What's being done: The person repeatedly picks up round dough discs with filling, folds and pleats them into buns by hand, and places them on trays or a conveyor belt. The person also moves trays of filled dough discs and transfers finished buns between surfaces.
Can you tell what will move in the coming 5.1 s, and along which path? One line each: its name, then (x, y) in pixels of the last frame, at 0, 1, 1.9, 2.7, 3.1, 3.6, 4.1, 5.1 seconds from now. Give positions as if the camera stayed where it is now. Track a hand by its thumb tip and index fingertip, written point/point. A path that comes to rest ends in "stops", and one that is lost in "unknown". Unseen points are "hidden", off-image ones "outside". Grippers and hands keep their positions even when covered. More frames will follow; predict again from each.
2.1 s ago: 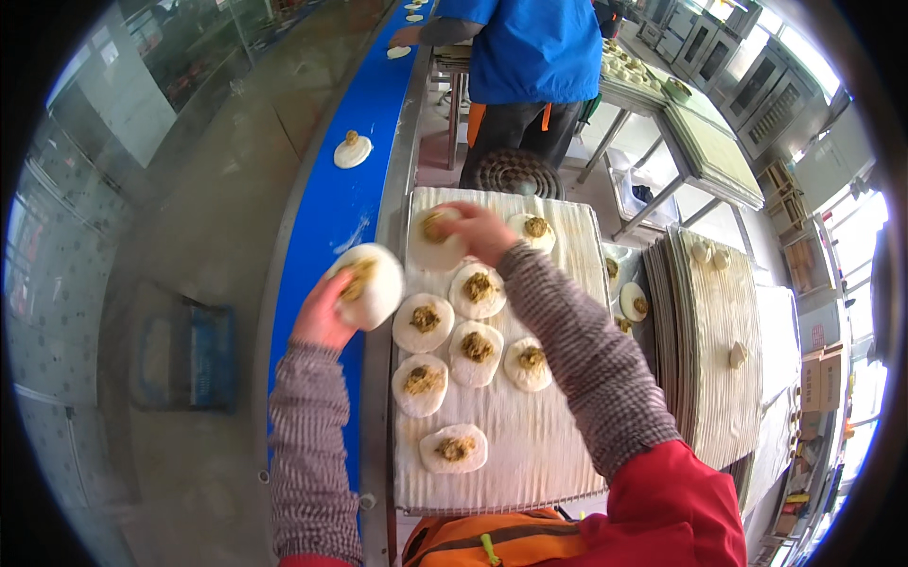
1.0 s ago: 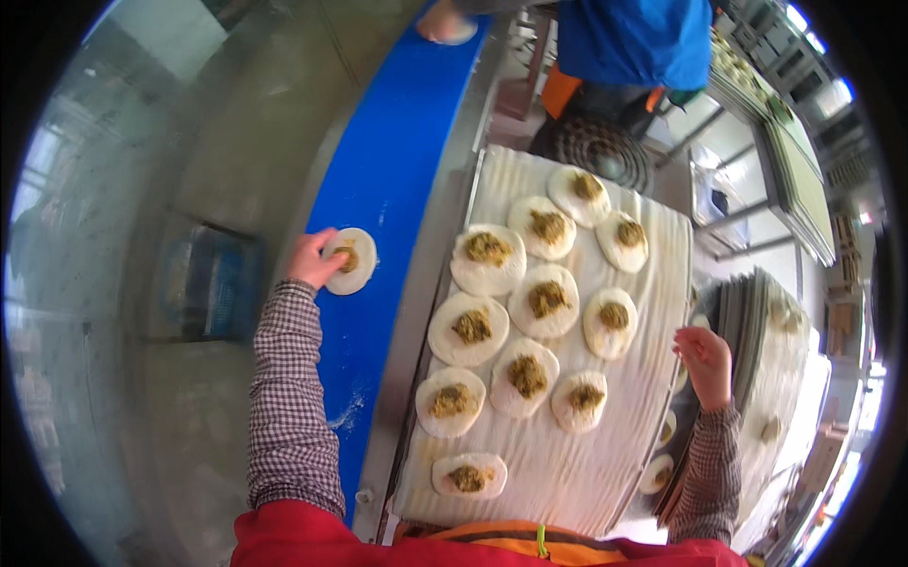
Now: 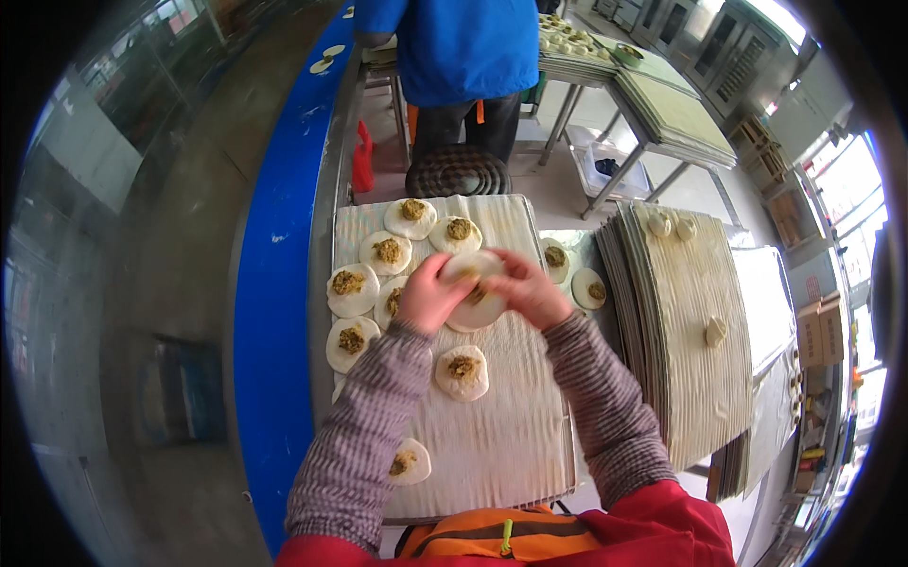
dough disc with filling: (472, 291) (504, 226) stops
dough disc with filling: (321, 65) (321, 65) (321, 65) (241, 275) (251, 349) (264, 431) (401, 415) (516, 291)
left hand: (469, 281)/(453, 262) (290, 360)/(294, 359) (292, 316)/(293, 313) (284, 276)/(276, 269) (271, 347)/(258, 329) (277, 427)/(267, 409) (376, 401)/(375, 369) (605, 421)/(605, 412)
right hand: (482, 285)/(477, 254) (476, 279)/(467, 261) (556, 386)/(551, 382) (596, 450)/(592, 447) (580, 445)/(577, 441) (570, 431)/(567, 426) (538, 425)/(536, 418) (632, 460)/(633, 458)

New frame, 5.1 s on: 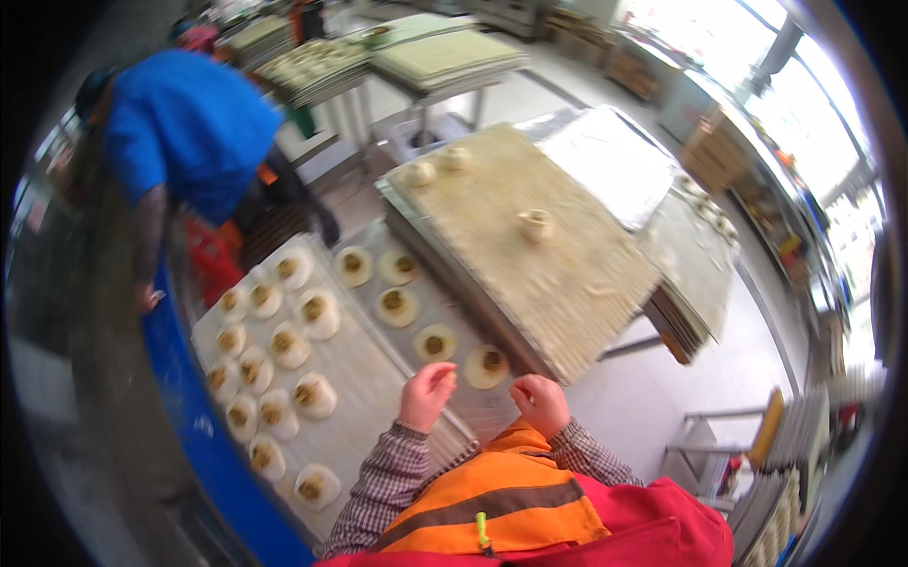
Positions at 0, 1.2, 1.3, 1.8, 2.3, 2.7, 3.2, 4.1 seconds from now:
pleated dough bun: (535, 225) (523, 247) (503, 270) (370, 412) (385, 414) (398, 414) (386, 433) (384, 441)
left hand: (451, 375)/(451, 365) (516, 255)/(493, 246) (487, 278)/(473, 264) (337, 417)/(359, 389) (339, 400)/(386, 396) (366, 399)/(392, 389) (356, 414)/(390, 405) (348, 410)/(384, 415)
right hand: (515, 392)/(518, 389) (531, 243)/(526, 245) (513, 271)/(509, 270) (393, 398)/(384, 386) (400, 403)/(395, 392) (413, 402)/(406, 393) (402, 421)/(397, 414) (397, 441)/(385, 433)

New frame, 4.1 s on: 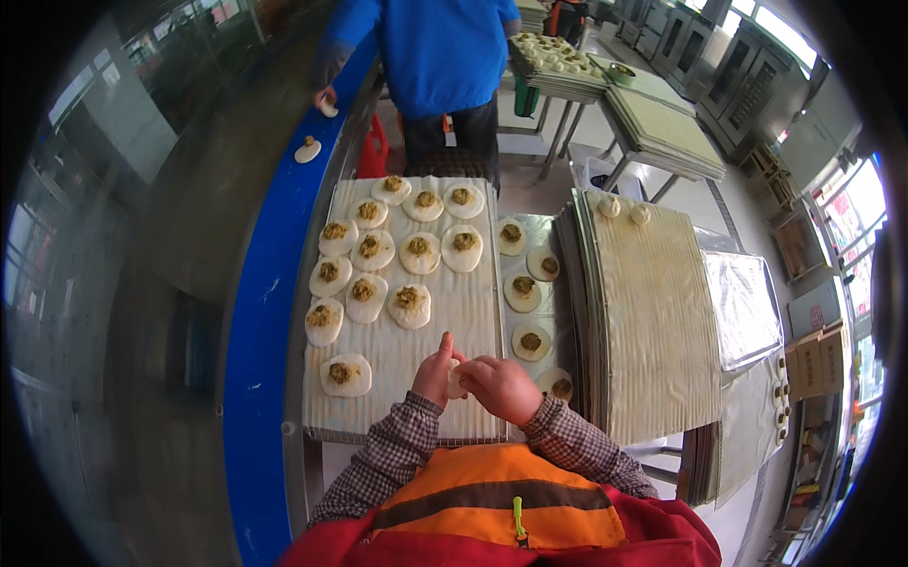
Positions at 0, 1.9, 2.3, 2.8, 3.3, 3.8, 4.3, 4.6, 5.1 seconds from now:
pleated dough bun: (455, 378) (442, 345) (454, 349) (498, 357) (555, 382) (484, 366) (453, 367) (451, 378) (436, 375)
dough disc with filling: (308, 150) (262, 357) (262, 414) (247, 463) (470, 306) stops
left hand: (439, 335)/(461, 361) (260, 346)/(250, 344) (255, 413)/(242, 404) (250, 453)/(242, 446) (452, 301)/(452, 282) (473, 344)/(484, 338) (436, 340)/(460, 347) (437, 339)/(463, 358) (415, 347)/(439, 357)
right hand: (466, 386)/(462, 373) (442, 363)/(450, 329) (451, 367)/(458, 334) (490, 372)/(499, 342) (545, 395)/(555, 369) (474, 385)/(479, 347) (466, 371)/(466, 355) (462, 380)/(466, 375) (449, 352)/(445, 340)

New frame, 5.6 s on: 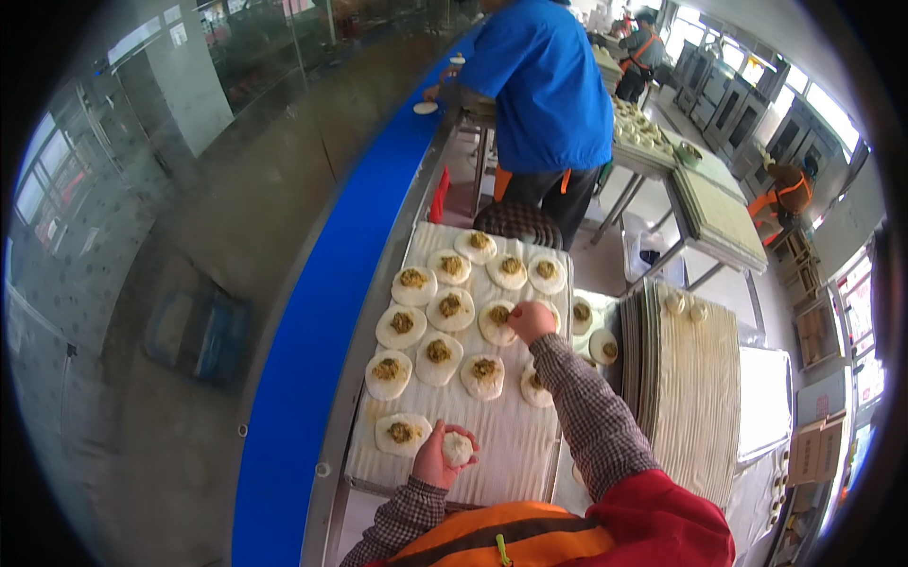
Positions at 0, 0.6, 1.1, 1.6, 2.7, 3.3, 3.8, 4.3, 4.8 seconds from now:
pleated dough bun: (457, 449) (469, 437) (495, 441) (582, 436) (674, 340) stops
dough disc with filling: hidden hidden hidden hidden (447, 166) (447, 166) (447, 166) (310, 287) (285, 359)
left hand: (436, 422)/(460, 434) (450, 403)/(474, 421) (477, 404)/(495, 418) (554, 400)/(559, 390) (491, 473)/(502, 473) (328, 320)/(333, 322) (351, 252)/(337, 242) (339, 334)/(336, 316) (324, 406)/(310, 388)
right hand: (510, 321)/(513, 318) (492, 394)/(488, 391) (508, 448)/(505, 433) (570, 450)/(586, 409) (614, 408)/(615, 397) (582, 456)/(584, 450) (573, 490)/(577, 485) (486, 337)/(485, 327) (347, 264)/(346, 257)

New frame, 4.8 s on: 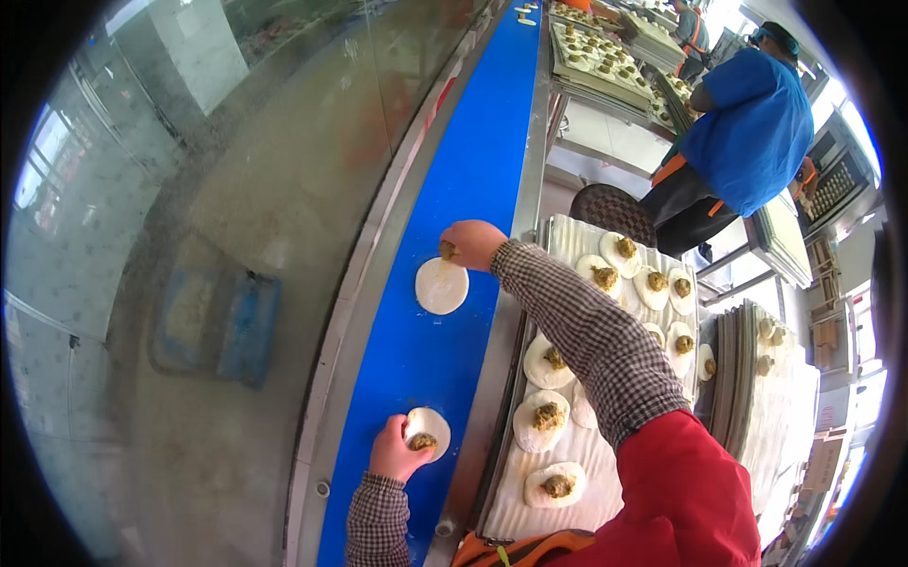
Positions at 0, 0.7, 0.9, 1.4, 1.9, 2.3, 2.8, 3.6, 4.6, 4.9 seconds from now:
dough disc with filling: (424, 434) (401, 551) outside (632, 468) (601, 454) stops
dough disc with filling: (441, 285) (371, 411) (475, 465) (648, 455) (620, 460) (636, 461) stops
dough disc with filling: hidden hidden hidden hidden hidden (542, 93) (542, 93) (542, 93) (458, 293) (442, 348)
left hand: (431, 448)/(406, 425) (339, 545)/(343, 521) (418, 554)/(414, 514) (597, 464)/(599, 436) (572, 451)/(579, 427) (595, 445)/(606, 423) (483, 368)/(481, 359) (456, 224)/(444, 216) (450, 304)/(447, 283) (436, 358)/(416, 331)
right hand: (451, 259)/(446, 248) (385, 433)/(379, 406) (491, 483)/(482, 448) (655, 458)/(659, 438) (630, 463)/(630, 441) (646, 456)/(659, 432) (650, 449)/(653, 446) (665, 473)/(668, 465) (674, 371)/(672, 370) (505, 192)/(480, 178)

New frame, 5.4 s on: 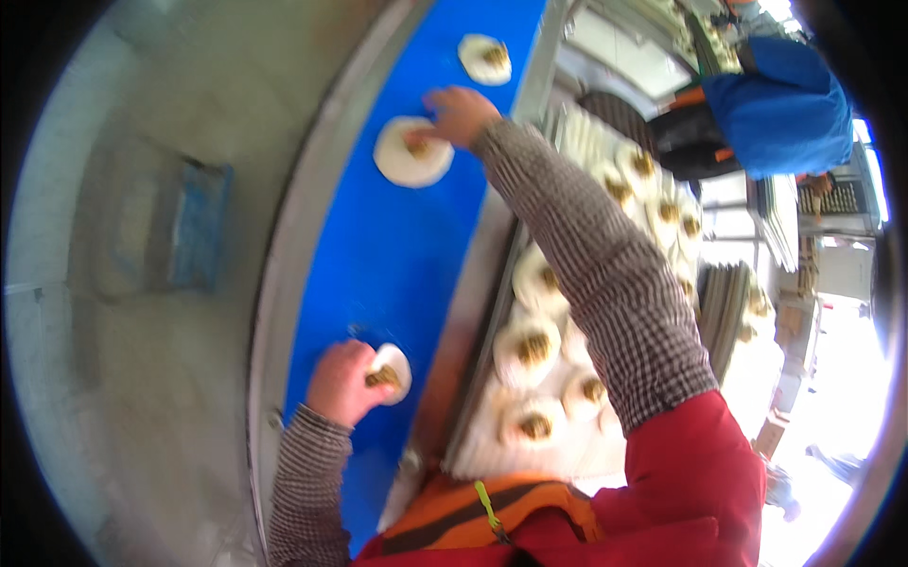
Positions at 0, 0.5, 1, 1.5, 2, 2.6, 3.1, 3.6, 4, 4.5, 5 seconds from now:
dough disc with filling: (387, 374) (363, 479) (506, 465) (491, 457) (491, 457) (491, 457) (491, 457) (491, 457) (491, 457) (491, 457) hidden
dough disc with filling: (413, 152) (368, 280) (568, 447) stops
dough disc with filling: (485, 60) (485, 60) (485, 60) (375, 324) (361, 452) (344, 468) (327, 483) (586, 482) (594, 455) (591, 446) (591, 446)
dough disc with filling: hidden hidden hidden hidden hidden (469, 49) (447, 131) (707, 430) (663, 417) (646, 405) (646, 405)
left hand: (383, 388)/(366, 365) (355, 468)/(343, 446) (494, 450)/(498, 431) (391, 346)/(378, 325) (363, 448)/(341, 433) (350, 523)/(335, 512) (296, 489)/(293, 462) (572, 490)/(581, 455) (591, 458)/(602, 436) (613, 424)/(623, 401) (599, 347)/(600, 316)
right hand: (408, 139)/(427, 104) (367, 317)/(376, 264) (572, 447)/(582, 420) (523, 381)/(521, 355) (511, 146)/(508, 134) (492, 41)/(467, 27) (411, 134)/(444, 114) (661, 409)/(665, 354) (642, 411)/(645, 385) (655, 342)/(660, 327) (660, 352)/(663, 317)

